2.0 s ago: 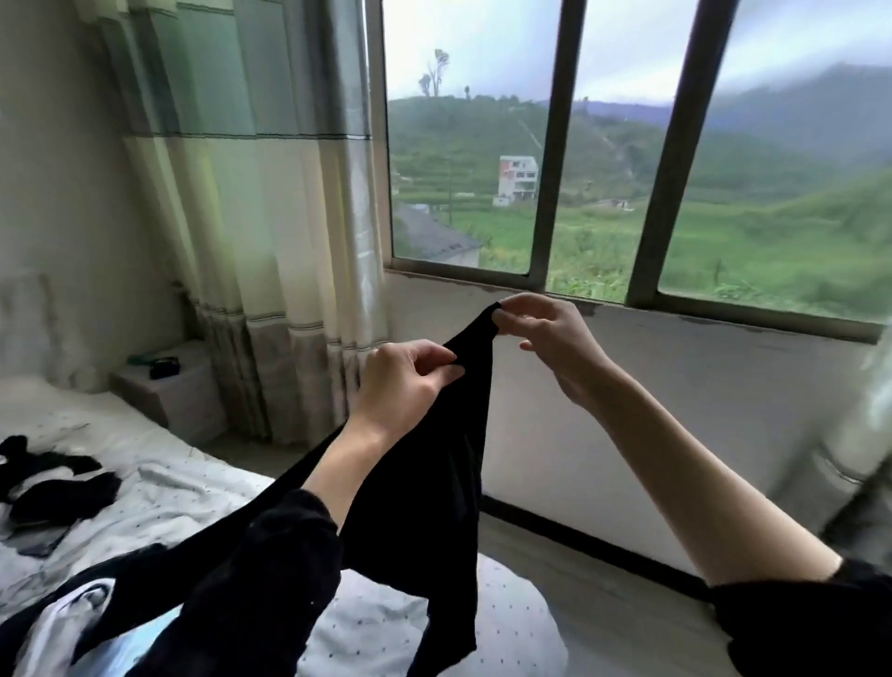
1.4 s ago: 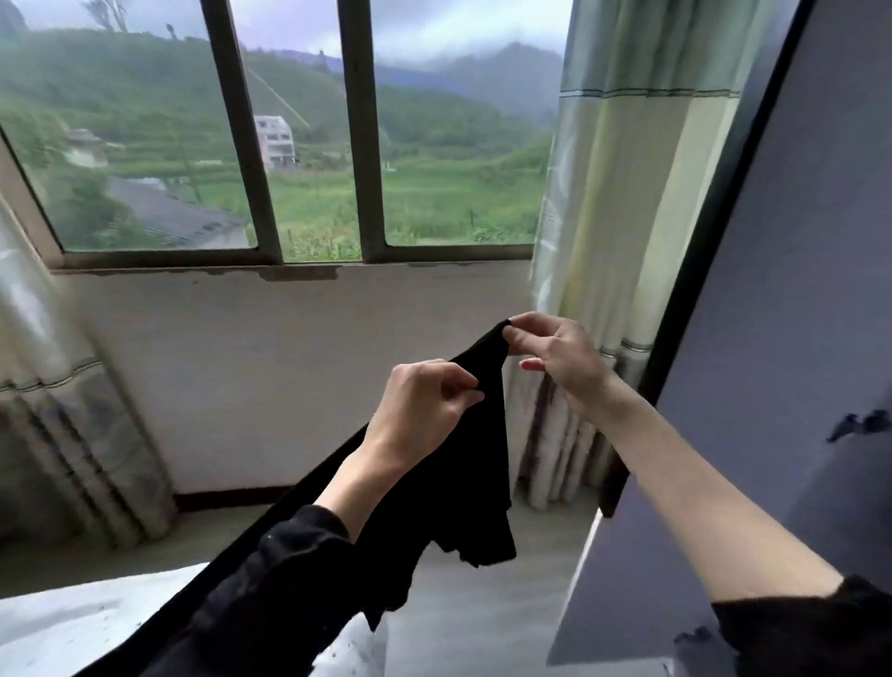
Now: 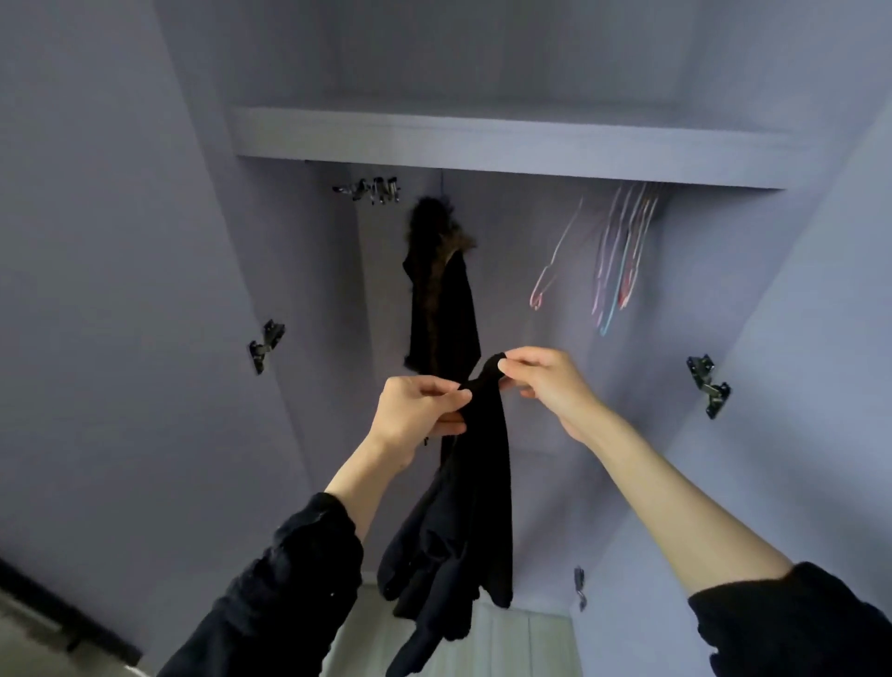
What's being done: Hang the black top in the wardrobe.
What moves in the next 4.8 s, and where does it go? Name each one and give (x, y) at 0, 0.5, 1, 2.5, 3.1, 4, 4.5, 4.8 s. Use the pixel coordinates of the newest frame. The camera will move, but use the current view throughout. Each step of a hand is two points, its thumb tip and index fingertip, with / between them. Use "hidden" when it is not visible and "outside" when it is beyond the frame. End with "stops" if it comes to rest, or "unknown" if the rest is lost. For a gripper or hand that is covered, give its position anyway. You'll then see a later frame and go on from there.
black long-sleeved top: (457, 516) (516, 415) (473, 396) (471, 384) (504, 381) (482, 380) (510, 374) (510, 365)
left hand: (467, 397)/(464, 396) (498, 306)/(493, 304) (460, 329)/(464, 326) (470, 282)/(466, 288) (501, 279)/(500, 278) (466, 284)/(466, 276) (504, 252)/(503, 254) (473, 225)/(475, 229)
right hand: (501, 363)/(493, 359) (510, 374)/(521, 371) (499, 309)/(504, 322) (511, 284)/(502, 280) (506, 265)/(502, 258) (507, 278)/(511, 287) (522, 269)/(516, 270) (570, 314)/(568, 314)

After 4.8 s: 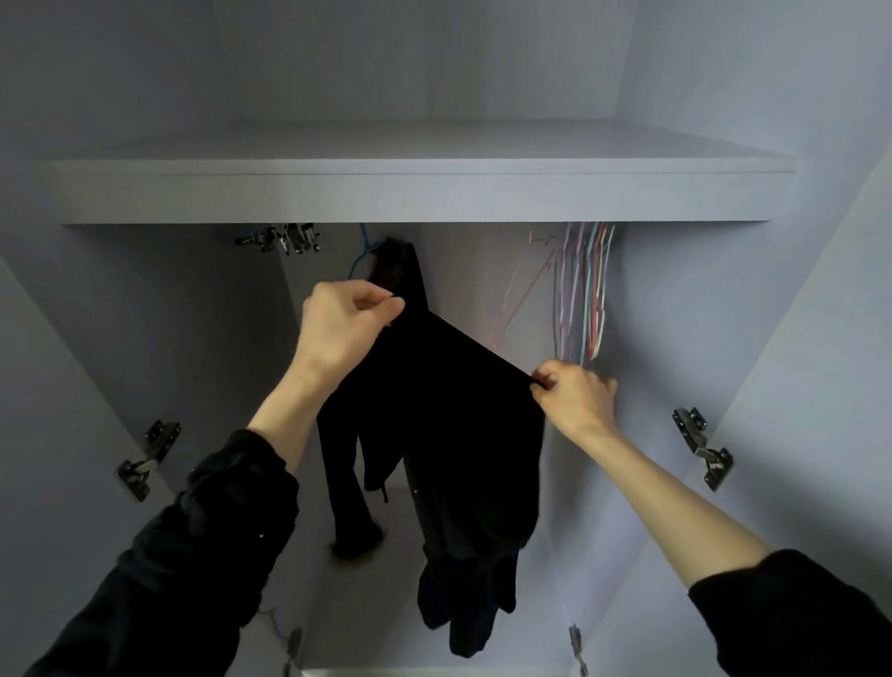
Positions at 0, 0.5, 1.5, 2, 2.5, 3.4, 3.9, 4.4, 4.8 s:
black long-sleeved top: (467, 468) (457, 473) (422, 501) (368, 496) (394, 492) (351, 573) (341, 585) (391, 534) (397, 548)
pink hanger with metal hook: (521, 297) (521, 297) (521, 297) (500, 289) (484, 288) (451, 479) (453, 497) (457, 487) (484, 463)
left hand: (398, 295)/(401, 301) (358, 363)/(358, 360) (350, 368)/(349, 367) (366, 374)/(364, 369) (376, 376)/(377, 370) (318, 445)/(319, 440) (325, 454)/(335, 440) (402, 424)/(417, 419) (429, 421)/(438, 403)
right hand: (536, 381)/(533, 380) (561, 344)/(553, 340) (517, 394)/(516, 391) (490, 307)/(492, 308) (494, 303)/(491, 307) (496, 424)/(486, 450) (484, 432)/(489, 463) (442, 395)/(438, 434) (475, 385)/(468, 417)

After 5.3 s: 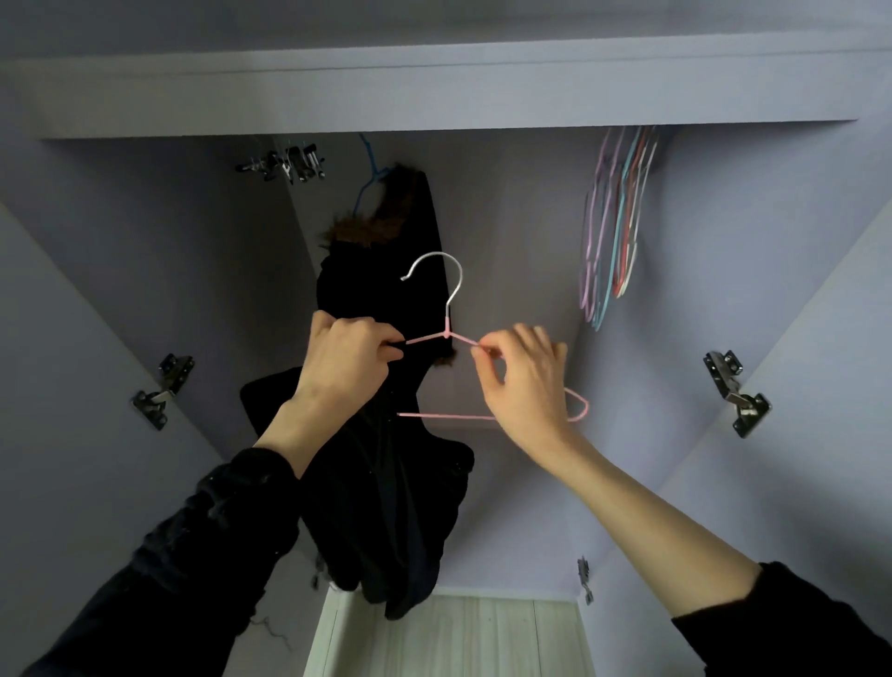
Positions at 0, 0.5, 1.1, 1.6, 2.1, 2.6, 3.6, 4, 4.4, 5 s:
black long-sleeved top: (383, 482) (351, 450) (381, 483) (405, 455) (405, 447) (402, 472) (462, 437) (457, 439) (450, 460) (426, 466)
pink hanger with metal hook: (446, 366) (402, 325) (347, 359) (362, 346) (357, 345) (393, 343) (455, 301) (478, 285) (450, 295) (424, 313)
left hand: (391, 336)/(401, 327) (336, 291)/(343, 286) (277, 354)/(287, 347) (296, 344)/(300, 336) (298, 333)/(312, 329) (333, 329)/(349, 322) (272, 366)/(287, 340) (271, 352)/(283, 336) (342, 329)/(350, 328) (319, 339)/(331, 339)
right hand: (480, 345)/(486, 350) (453, 427)/(438, 389) (541, 397)/(544, 390) (553, 377)/(559, 374) (545, 330)/(552, 331) (470, 341)/(461, 321) (555, 317)/(552, 319) (570, 312)/(570, 310) (553, 325)/(546, 321) (551, 350)/(555, 357)

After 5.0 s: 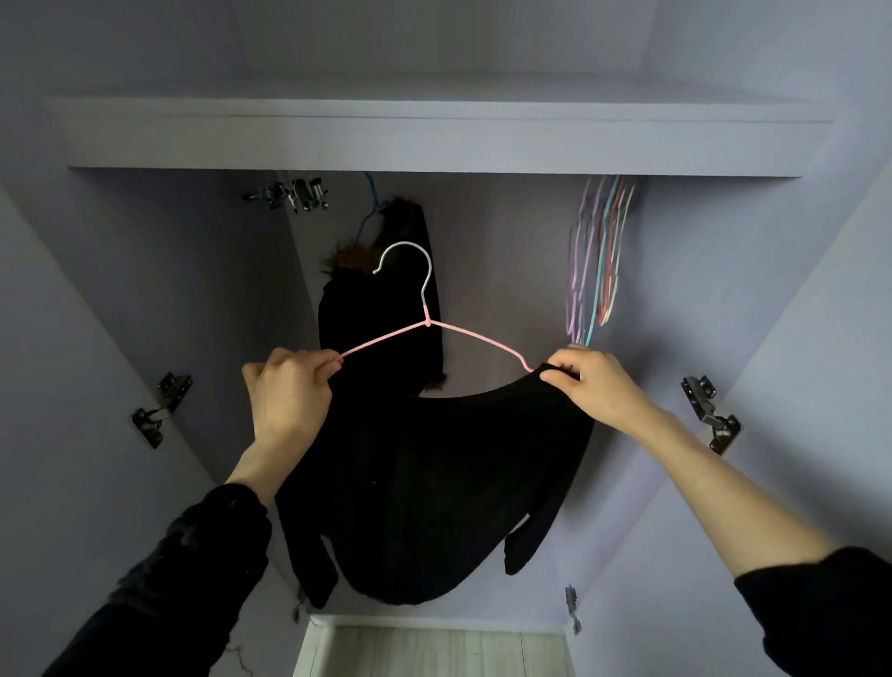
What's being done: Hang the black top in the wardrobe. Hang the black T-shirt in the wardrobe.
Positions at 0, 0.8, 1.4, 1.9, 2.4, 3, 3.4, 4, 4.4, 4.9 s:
black long-sleeved top: (425, 482) (535, 439) (428, 359) (424, 373) (412, 392) (400, 349) stops
pink hanger with metal hook: (428, 335) (502, 299) (467, 234) (437, 254) (396, 235) (384, 236) stops
left hand: (323, 359)/(335, 360) (364, 297)/(375, 232) (339, 237)/(359, 144) (338, 237)/(359, 152) (340, 245)/(359, 154) outside unknown
right hand: (542, 372)/(545, 379) (591, 360)/(582, 364) (478, 280)/(478, 287) (451, 287)/(452, 294) (395, 302)/(401, 296) (216, 647)/(208, 633) outside unknown

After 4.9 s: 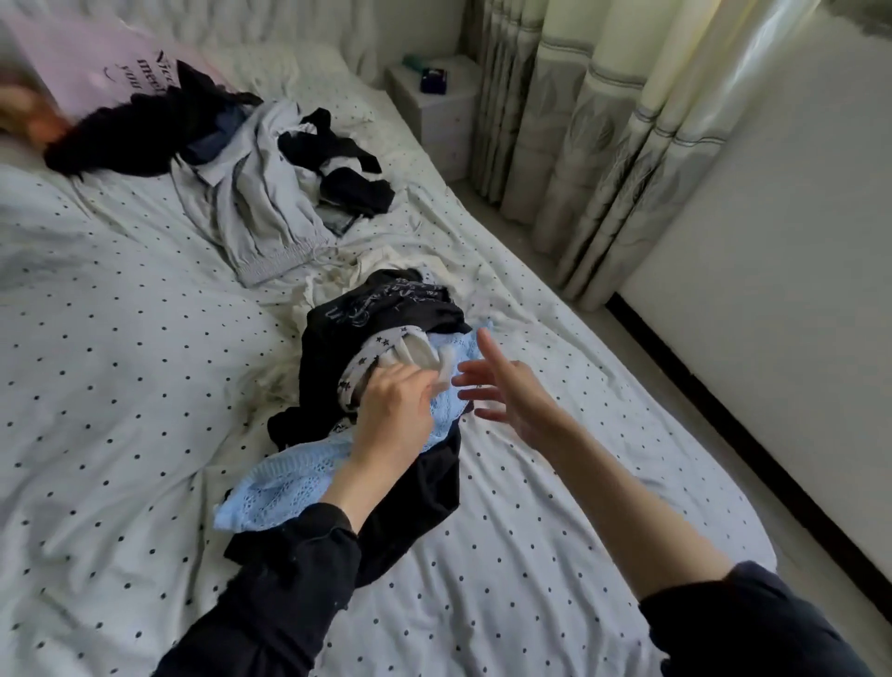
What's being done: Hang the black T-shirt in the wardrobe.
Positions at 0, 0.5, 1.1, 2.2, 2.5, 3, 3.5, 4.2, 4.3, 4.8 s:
black printed T-shirt with star collar: (376, 314) (376, 314) (386, 327) outside hidden hidden hidden hidden hidden hidden
off-white garment: (414, 360) (434, 400) (409, 432) hidden hidden hidden hidden hidden hidden hidden
left hand: (430, 394)/(430, 396) (470, 443)/(469, 443) (354, 390)/(347, 389) outside unknown
right hand: (473, 334)/(454, 373) (511, 431)/(494, 435) (434, 407)/(425, 385) outside unknown

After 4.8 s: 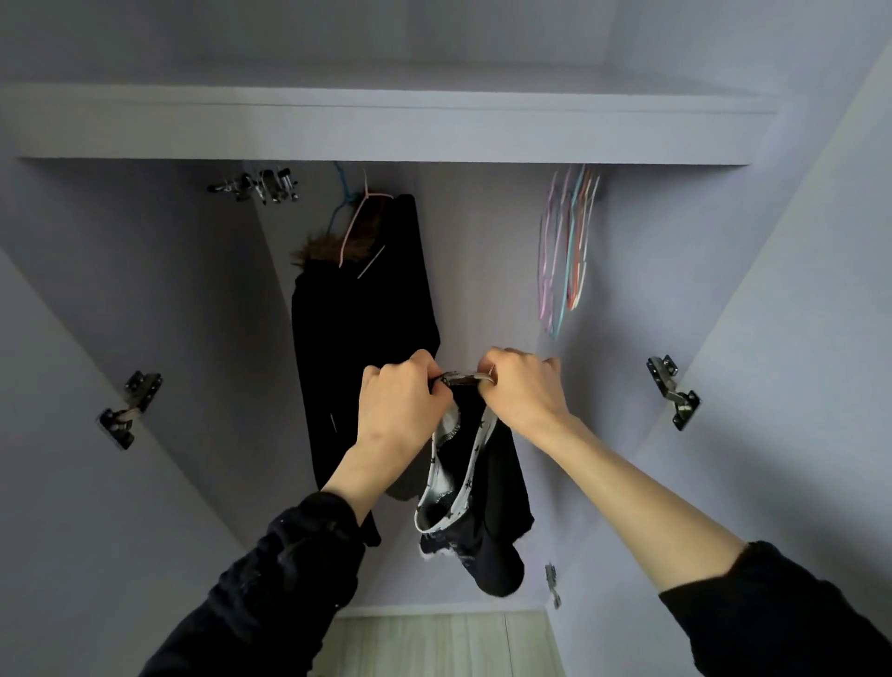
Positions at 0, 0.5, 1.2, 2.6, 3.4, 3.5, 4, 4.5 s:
black printed T-shirt with star collar: (474, 489) (459, 459) (466, 454) (409, 434) (394, 471) (388, 468) (367, 459) (396, 465)
lilac plastic hanger: (546, 248) (546, 248) (546, 248) (518, 307) (500, 391) (501, 391) (501, 399) (474, 403)
left hand: (436, 372)/(436, 373) (414, 376)/(431, 371) (369, 338)/(371, 343) (386, 325)/(396, 324) (358, 366)/(364, 368) (355, 362)/(356, 367) (347, 350)/(350, 353) (410, 352)/(412, 356)
right hand: (490, 374)/(479, 371) (557, 349)/(533, 342) (554, 346)/(540, 337) (510, 296)/(515, 320) (509, 339)/(512, 370) (513, 339)/(520, 371) (508, 345)/(518, 383) (463, 332)/(451, 367)

